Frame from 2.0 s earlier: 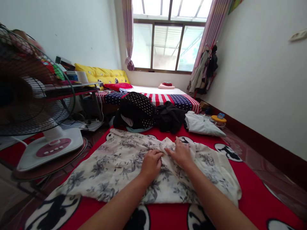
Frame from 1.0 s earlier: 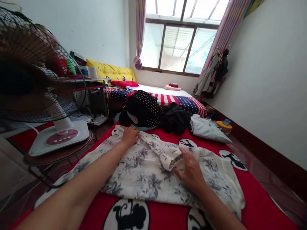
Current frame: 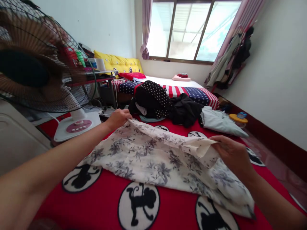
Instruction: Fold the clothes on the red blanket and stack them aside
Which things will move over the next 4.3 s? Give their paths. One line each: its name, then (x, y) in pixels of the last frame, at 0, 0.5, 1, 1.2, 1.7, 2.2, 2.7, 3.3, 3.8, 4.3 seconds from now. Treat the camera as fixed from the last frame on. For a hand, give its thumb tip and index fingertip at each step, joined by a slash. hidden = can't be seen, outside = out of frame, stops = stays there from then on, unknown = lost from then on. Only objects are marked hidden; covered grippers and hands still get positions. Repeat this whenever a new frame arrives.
white floral shirt: (161, 158) (165, 160) (161, 162) (151, 154) (153, 154) (157, 156) (167, 160) (168, 161) (166, 161) (165, 160)
left hand: (128, 118)/(131, 120) (119, 142)/(121, 144) (168, 149)/(171, 145) (174, 163)/(179, 153) (184, 180)/(192, 173) (187, 185)/(192, 174) (157, 132)/(159, 131) (142, 140)/(141, 135) (118, 128)/(116, 129) (115, 119)/(115, 120)
right hand: (212, 142)/(209, 139) (207, 181)/(202, 179) (218, 147)/(215, 146) (225, 149)/(218, 146) (225, 149)/(220, 148) (188, 145)/(186, 136) (176, 151)/(176, 143) stops

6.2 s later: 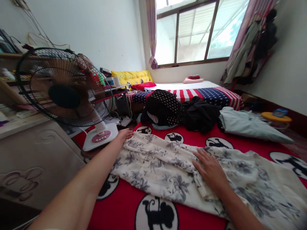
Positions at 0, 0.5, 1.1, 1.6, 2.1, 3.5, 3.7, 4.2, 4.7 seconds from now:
white floral shirt: (182, 172) (185, 171) (187, 170) (187, 171) (187, 171) (199, 172) (212, 176) (217, 183) (216, 181)
left hand: (135, 131)/(133, 128) (143, 157)/(146, 150) (135, 159)/(137, 160) (127, 146)/(122, 145) unknown
right hand: (194, 161)/(193, 153) (199, 158)/(196, 152) (187, 173)/(182, 171) (147, 179)/(145, 164) (133, 177)/(140, 152) (170, 150)/(167, 146) (206, 168)/(200, 165) (231, 181)/(241, 169) (226, 168)/(227, 160)

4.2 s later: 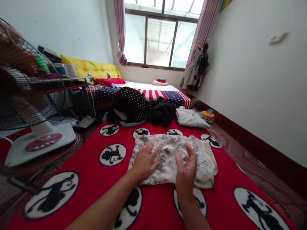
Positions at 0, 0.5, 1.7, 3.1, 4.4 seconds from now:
white floral shirt: (170, 160) (170, 159) (168, 159) (166, 161) (163, 159)
left hand: (159, 162)/(160, 148) (157, 160)/(158, 146) (158, 138)/(156, 145) (140, 141)/(135, 138) (135, 136)/(138, 131)
right hand: (177, 154)/(183, 146) (177, 148)/(178, 143) (167, 153)/(168, 145) (167, 152)/(164, 147) (132, 147)/(141, 136)

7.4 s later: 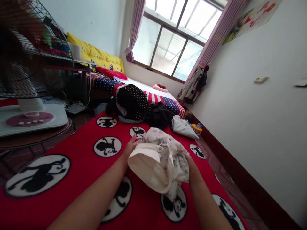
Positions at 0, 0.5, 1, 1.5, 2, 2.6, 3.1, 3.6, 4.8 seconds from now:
left hand: (139, 133)/(151, 142) (145, 150)/(144, 140) (154, 156)/(156, 151) (157, 166)/(152, 168) (154, 158)/(155, 156) (156, 158)/(159, 158) (155, 156)/(158, 156) (150, 157)/(155, 155) (158, 156)/(160, 158)
right hand: (179, 151)/(173, 155) (165, 164)/(166, 154) (163, 178)/(166, 162) (164, 161)/(163, 154) (164, 158)/(164, 159) (164, 158)/(162, 156) (163, 157)/(163, 160) (166, 157)/(166, 159) (161, 159)/(160, 158)

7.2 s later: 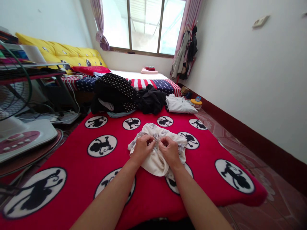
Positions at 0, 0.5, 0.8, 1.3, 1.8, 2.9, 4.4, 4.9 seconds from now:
left hand: (154, 142)/(156, 141) (155, 141)/(157, 141) (154, 142)/(156, 141) (155, 141)/(157, 142) (156, 142)/(158, 142) (155, 141)/(157, 144) (157, 143)/(155, 140) (147, 136)/(147, 134)

